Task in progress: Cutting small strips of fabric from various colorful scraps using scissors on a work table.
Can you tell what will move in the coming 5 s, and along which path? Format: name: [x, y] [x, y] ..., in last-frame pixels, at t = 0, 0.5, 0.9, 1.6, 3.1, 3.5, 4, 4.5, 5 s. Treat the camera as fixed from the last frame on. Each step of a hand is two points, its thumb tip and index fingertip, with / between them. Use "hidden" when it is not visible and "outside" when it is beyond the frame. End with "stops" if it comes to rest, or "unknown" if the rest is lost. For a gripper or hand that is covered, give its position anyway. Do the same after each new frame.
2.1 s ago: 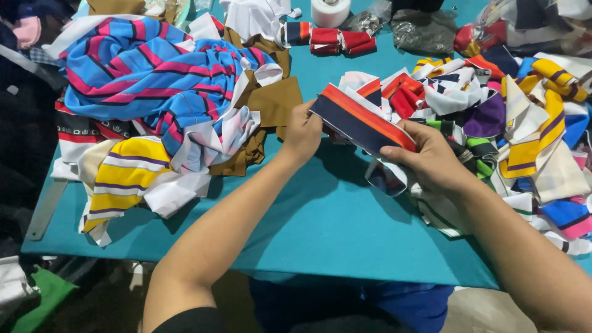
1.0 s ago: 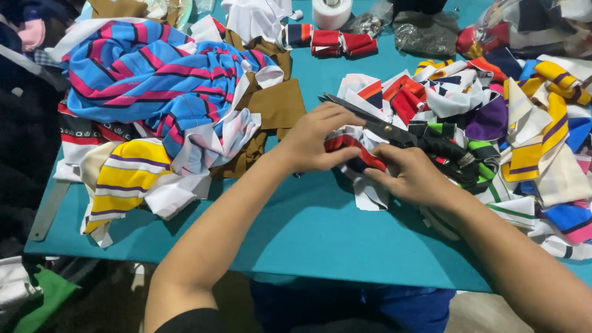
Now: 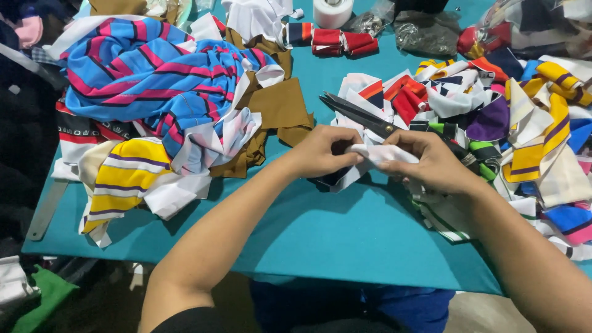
navy, orange and white striped fabric strip: [363, 157] [363, 151] [366, 151] [370, 156] [379, 147] [367, 155] stops
left hand: [361, 154]/[363, 155] [358, 155]/[359, 148] [363, 143]/[359, 136] [374, 158]/[377, 149] [368, 139]/[376, 138] [377, 154]/[372, 143] [375, 149]/[368, 140] [374, 140]/[369, 136] [375, 142]/[370, 136]
right hand: [377, 168]/[379, 161] [393, 143]/[394, 134] [399, 133]/[397, 125] [383, 145]/[376, 142] [423, 114]/[417, 103] [378, 144]/[375, 137] [377, 155]/[371, 140] [380, 145]/[375, 133] [378, 146]/[375, 134]

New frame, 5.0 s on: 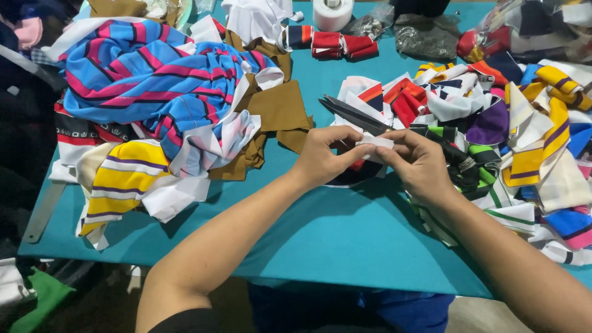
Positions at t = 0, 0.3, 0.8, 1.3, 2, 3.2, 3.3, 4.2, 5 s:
navy, orange and white striped fabric strip: [364, 159] [363, 159] [364, 161] [365, 162] [370, 165] [384, 149] [381, 148] [380, 158] [385, 156]
left hand: [375, 146]/[369, 140] [370, 139]/[370, 136] [371, 141]/[374, 139] [376, 147]/[376, 142] [376, 155]/[374, 151] [296, 167]/[297, 170] [295, 160]/[292, 164] [329, 16]/[328, 7] [330, 159]/[319, 141]
right hand: [377, 150]/[375, 138] [377, 146]/[374, 135] [372, 151]/[374, 138] [386, 143]/[382, 137] [379, 159]/[377, 156] [469, 127]/[469, 122] [470, 135]/[466, 128] [453, 147]/[457, 147] [483, 151]/[461, 125]

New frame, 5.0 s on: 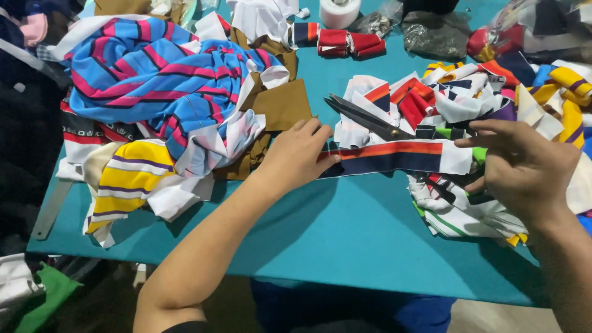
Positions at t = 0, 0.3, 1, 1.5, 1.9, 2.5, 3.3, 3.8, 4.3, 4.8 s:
navy, orange and white striped fabric strip: [393, 157] [388, 157] [384, 162] [396, 161] [395, 157] [396, 164] [410, 160] [364, 168] [370, 174] [322, 187]
left hand: [337, 160]/[327, 141] [331, 164]/[324, 159] [330, 168]/[317, 151] [329, 169]/[326, 163] [328, 163]/[330, 152] [323, 185]/[322, 173] [362, 173]/[360, 182] [440, 170]/[454, 162] [320, 164]/[314, 165] [317, 158]/[317, 159]
right hand: [496, 155]/[474, 128] [438, 157]/[440, 131] [450, 159]/[451, 149] [457, 141]/[463, 136] [462, 138]/[464, 129] [458, 139]/[459, 138] [469, 139]/[470, 139] [466, 137]/[466, 142] [419, 147]/[419, 145] [321, 178]/[316, 174]

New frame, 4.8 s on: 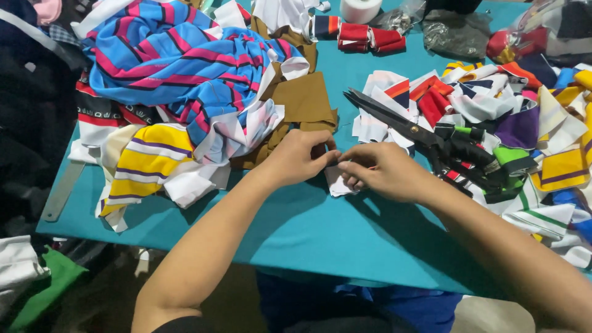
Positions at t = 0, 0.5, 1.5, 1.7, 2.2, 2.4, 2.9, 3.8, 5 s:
navy, orange and white striped fabric strip: [340, 179] [374, 170] [395, 165] [393, 170] [393, 162] [392, 169] [394, 169] [378, 183] [383, 168]
left hand: [336, 151]/[335, 152] [352, 169]/[354, 161] [396, 166]/[391, 175] [391, 170]/[387, 180] [370, 174]/[368, 182] [353, 180]/[324, 178] [376, 180]/[384, 170] [363, 157]/[377, 152] [375, 159]/[381, 154]
right hand: [341, 170]/[334, 166] [403, 164]/[407, 160] [420, 149]/[415, 143] [417, 148]/[409, 145] [424, 144]/[422, 143] [420, 150]/[415, 149] [413, 153]/[412, 146] [392, 172]/[396, 167] [388, 163]/[383, 158]

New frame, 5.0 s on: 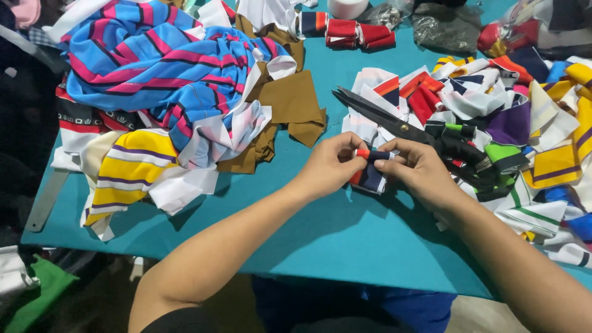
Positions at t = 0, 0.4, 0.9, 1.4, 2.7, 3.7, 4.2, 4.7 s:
navy, orange and white striped fabric strip: [370, 170] [371, 166] [372, 159] [376, 155] [371, 153] [504, 107] outside hidden
left hand: [362, 161]/[368, 156] [364, 157]/[369, 149] [367, 160]/[372, 146] [367, 162]/[374, 144] [372, 158]/[374, 146] [390, 149]/[396, 147] outside outside
right hand: [376, 165]/[371, 159] [384, 162]/[375, 153] [381, 158]/[375, 142] [372, 159]/[371, 147] [375, 160]/[372, 152] [520, 109]/[523, 97] outside unknown

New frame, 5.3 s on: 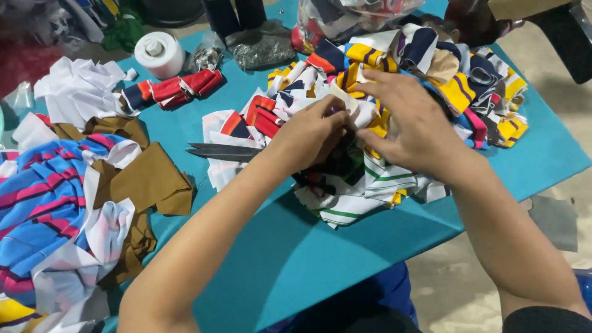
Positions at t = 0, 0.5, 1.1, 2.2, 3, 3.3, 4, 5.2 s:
black scissors: [259, 154] [259, 154] [268, 150] [290, 102] [322, 125] stops
navy fabric piece with orange stripes: hidden hidden hidden hidden [252, 210] [243, 213] [253, 174] [247, 220]
bunch of white, orange and navy scraps: [228, 141] [228, 141] [228, 141] [224, 160] [226, 173] [260, 124] [225, 136] [225, 136]
left hand: [340, 130]/[350, 119] [280, 150]/[283, 145] [250, 189]/[249, 188] [238, 192]/[219, 162] [223, 172]/[219, 146] [261, 117]/[249, 103] [233, 205]/[233, 206] [243, 200]/[244, 177]
right hand: [361, 130]/[358, 87] [366, 125]/[350, 104] [268, 166]/[263, 144] [285, 144]/[286, 113] [271, 179]/[256, 173] [254, 213]/[241, 181] [270, 174]/[259, 132] [245, 191]/[251, 198]

